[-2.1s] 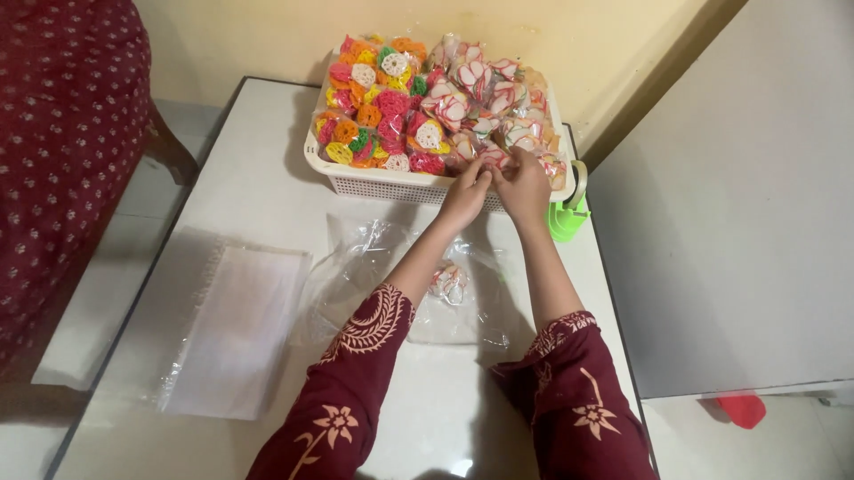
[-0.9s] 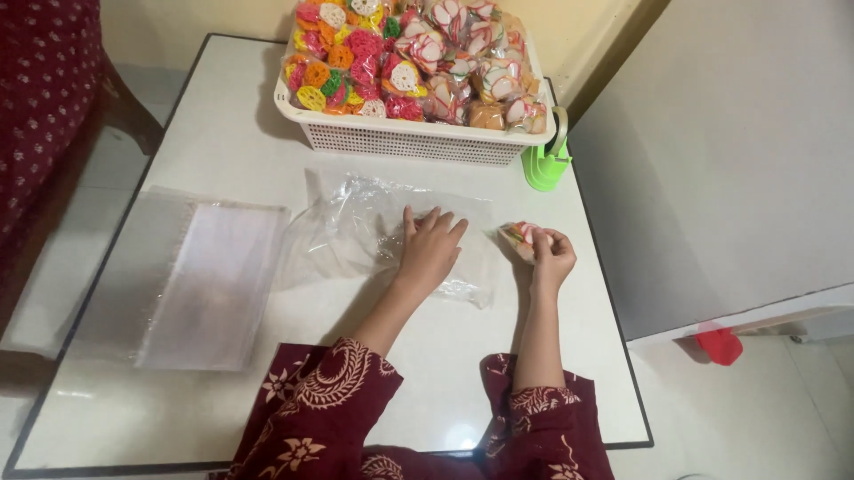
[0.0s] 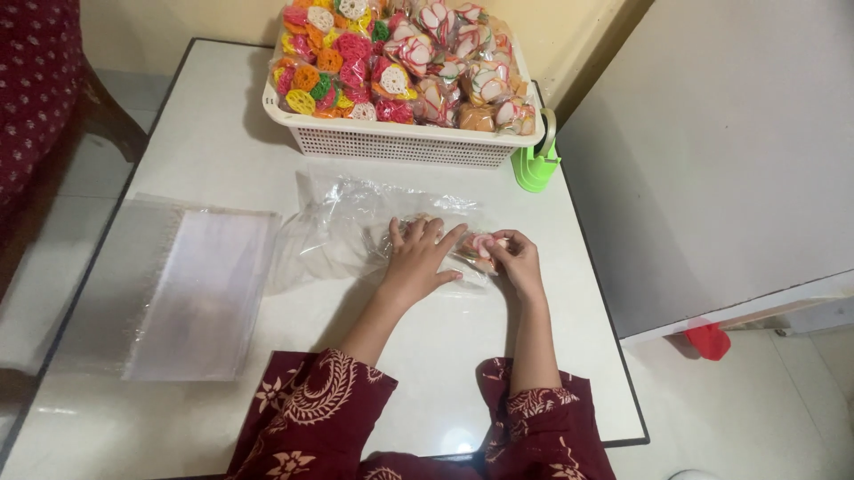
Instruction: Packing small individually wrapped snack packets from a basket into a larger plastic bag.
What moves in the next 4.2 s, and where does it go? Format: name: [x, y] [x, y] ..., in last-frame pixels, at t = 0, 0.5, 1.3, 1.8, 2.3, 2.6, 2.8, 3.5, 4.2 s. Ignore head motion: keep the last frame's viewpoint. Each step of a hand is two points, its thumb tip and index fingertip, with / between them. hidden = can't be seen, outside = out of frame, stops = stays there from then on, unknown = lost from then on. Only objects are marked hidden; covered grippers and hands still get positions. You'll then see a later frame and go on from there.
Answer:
red-edged white cracker packet: [482, 249] [440, 222] stops
red-edged white cracker packet: [515, 117] [515, 117] [515, 117] [512, 109] [549, 145] [542, 219] [507, 254] [449, 262] hidden
left hand: [457, 276]/[463, 228] [459, 270]/[463, 223] [498, 205]/[496, 177] [508, 148]/[504, 115] [520, 156]/[533, 135] [485, 255]/[484, 216] [449, 291]/[453, 238] [446, 272]/[447, 266] [449, 239]/[455, 233]
right hand: [484, 243]/[490, 237] [458, 248]/[453, 236] [527, 190]/[527, 179] [506, 118]/[534, 100] [523, 146]/[561, 133] [528, 216]/[552, 213] [497, 251]/[523, 238] [455, 268]/[453, 264] [518, 233]/[513, 226]

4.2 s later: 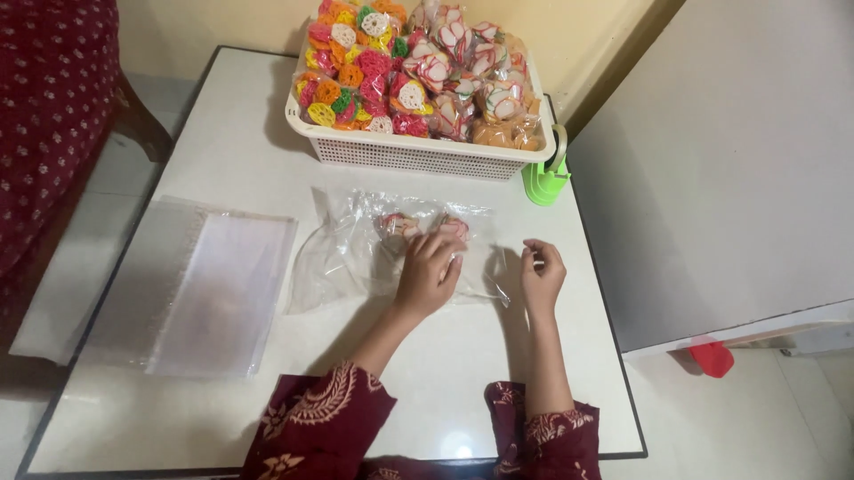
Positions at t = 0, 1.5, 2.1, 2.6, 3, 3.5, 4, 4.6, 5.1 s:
red-edged white cracker packet: [503, 101] [534, 210] [484, 278] [462, 266] [442, 264] stops
left hand: [462, 254]/[468, 248] [504, 236]/[503, 214] [465, 286]/[462, 257] [458, 293]/[450, 256] [457, 294]/[451, 259] [458, 289]/[450, 257] [460, 284]/[453, 257] [457, 187]/[458, 162] [430, 78]/[426, 56]
right hand: [528, 249]/[524, 242] [534, 205]/[555, 199] [487, 269]/[501, 254] [466, 274]/[477, 264] [500, 247]/[467, 252] [512, 255]/[502, 258] [537, 251]/[522, 253] [496, 185]/[494, 182] [438, 99]/[454, 71]

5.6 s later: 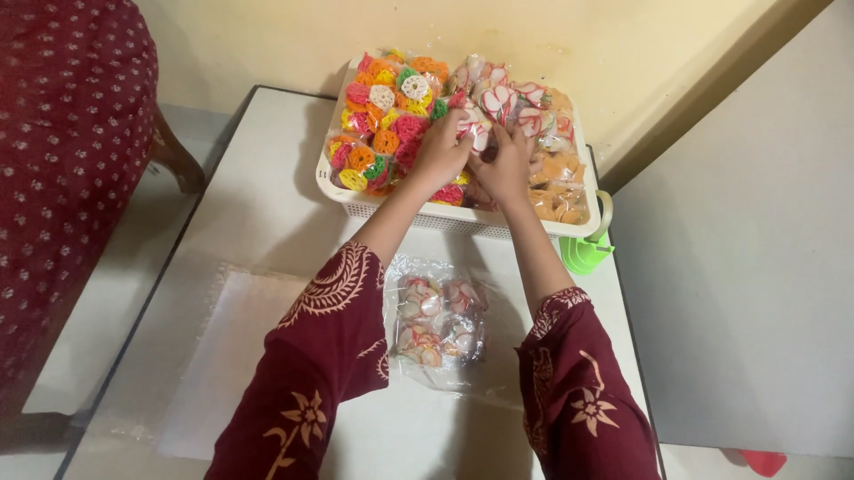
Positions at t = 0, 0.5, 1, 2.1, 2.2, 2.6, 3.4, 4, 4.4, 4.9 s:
large clear plastic bag: [424, 325] [424, 325] [424, 325] [416, 321] [416, 321] [411, 323] [415, 326] [451, 340] [463, 359] [460, 360]
red-edged white cracker packet: [463, 297] [463, 297] [463, 297] [463, 297] [463, 297] [463, 297] [435, 298] [475, 319] [491, 352] [482, 355]
red-edged white cracker packet: [474, 129] [520, 158] [558, 320] [512, 330] [506, 331] [489, 369] [442, 427] stops
left hand: [473, 136]/[471, 118] [513, 194]/[519, 160] [500, 363]/[504, 328] [484, 345]/[481, 341] [484, 344]/[481, 341] [487, 348]/[490, 341] [395, 319]/[394, 294] [435, 309]/[442, 292] [461, 315]/[473, 297] [424, 301]/[426, 274]
right hand: [472, 155]/[493, 126] [504, 176]/[540, 133] [566, 306]/[579, 293] [508, 327]/[527, 303] [503, 327]/[523, 308] [480, 356]/[474, 342] [448, 289]/[443, 273] [478, 333]/[495, 304] [482, 367]/[511, 349] [473, 361]/[509, 338]

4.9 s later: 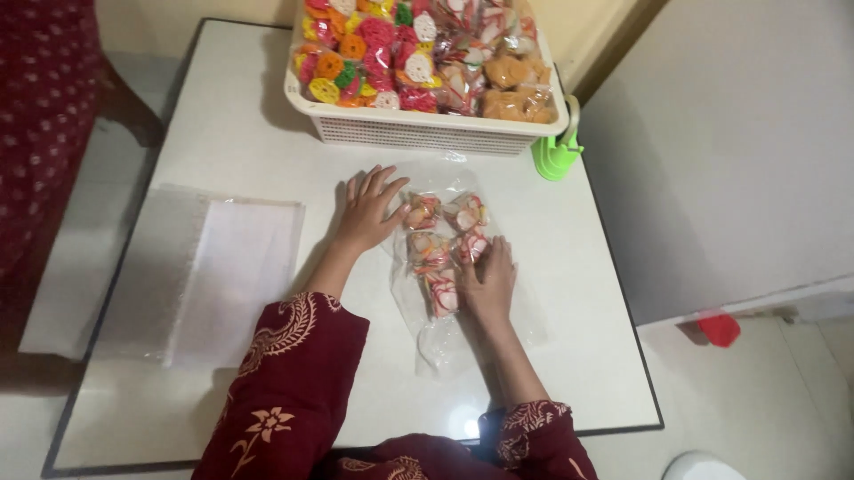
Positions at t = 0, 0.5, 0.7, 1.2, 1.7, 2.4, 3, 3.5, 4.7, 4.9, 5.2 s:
red-edged white cracker packet: [471, 248] [446, 250] [449, 250] [466, 263] [475, 259] [488, 254] stops
red-edged white cracker packet: [422, 211] [422, 211] [422, 211] [422, 211] [422, 211] [389, 178] [385, 165] [388, 162] [395, 157] hidden hidden
left hand: [411, 207]/[410, 183] [384, 221]/[377, 202] [389, 219]/[385, 201] [408, 214]/[407, 198] [395, 206]/[398, 187] [396, 210]/[393, 197] [400, 191]/[408, 177] [392, 189]/[404, 167] [401, 189]/[412, 179] stops
right hand: [463, 257]/[495, 235] [450, 234]/[467, 214] [463, 230]/[466, 213] [481, 251]/[484, 237] [444, 254]/[447, 227] [397, 207]/[416, 181] [398, 211]/[405, 181] [386, 200]/[394, 170] [405, 200]/[406, 182] [405, 201]/[401, 183] [392, 197]/[402, 166]

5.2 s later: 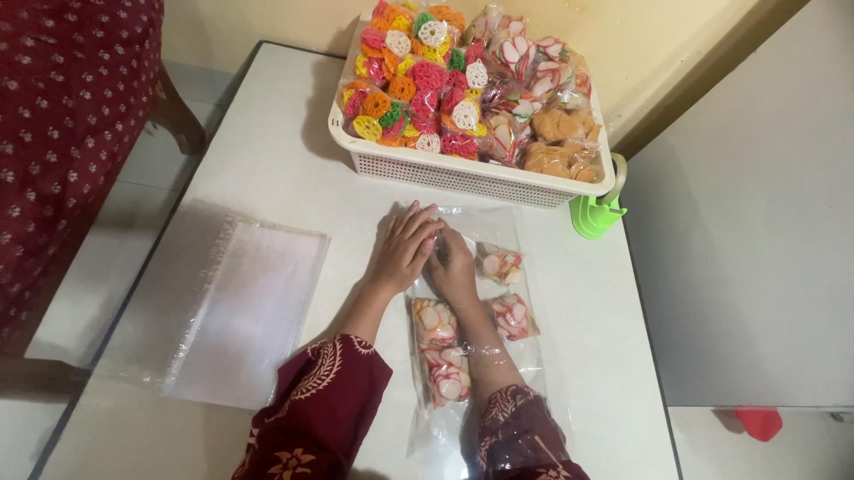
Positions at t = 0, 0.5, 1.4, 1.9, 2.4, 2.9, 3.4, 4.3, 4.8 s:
red-edged white cracker packet: [500, 264] [500, 264] [479, 258] [460, 249] [449, 240] stops
left hand: [430, 239]/[444, 228] [429, 243]/[445, 232] [431, 243]/[441, 234] [431, 242]/[443, 233] [434, 243]/[448, 226] [449, 231]/[460, 229] [451, 235]/[463, 232] [447, 233]/[458, 229] [446, 231]/[458, 228]
right hand: [421, 245]/[434, 214] [426, 253]/[438, 223] [444, 262]/[452, 237] [443, 258]/[464, 229] [435, 256]/[455, 229] [435, 249]/[452, 222] [434, 249]/[451, 223] [445, 244]/[460, 229] [433, 252]/[456, 218]

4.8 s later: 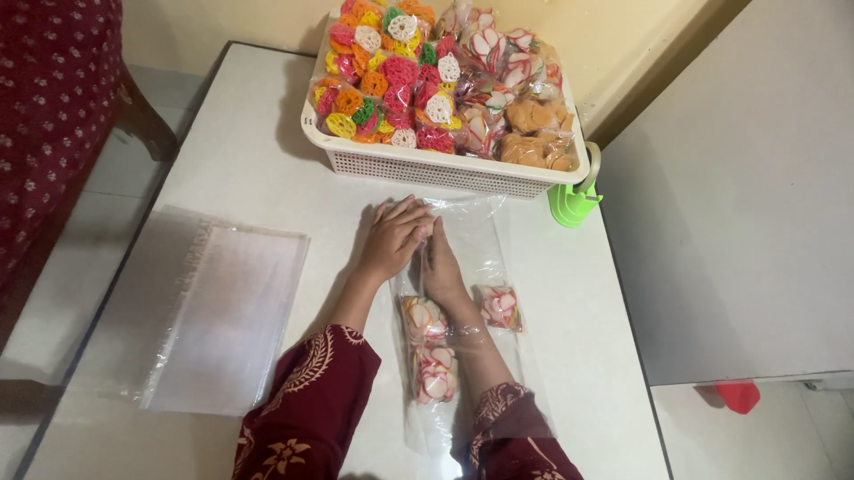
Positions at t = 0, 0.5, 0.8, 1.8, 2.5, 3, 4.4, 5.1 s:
red-edged white cracker packet: [499, 307] [499, 307] [499, 307] [499, 307] [486, 284] [456, 259] [448, 227] [446, 230]
left hand: [424, 225]/[437, 222] [432, 230]/[438, 225] [426, 226]/[437, 216] [427, 227]/[437, 220] [426, 226]/[437, 222] [426, 226]/[436, 223] [446, 220]/[456, 220] [449, 228]/[457, 227]
right hand: [413, 247]/[434, 212] [420, 265]/[437, 224] [417, 248]/[435, 227] [425, 264]/[450, 233] [454, 295]/[464, 264] [443, 257]/[452, 250] [433, 246]/[453, 222] [411, 322]/[424, 280]

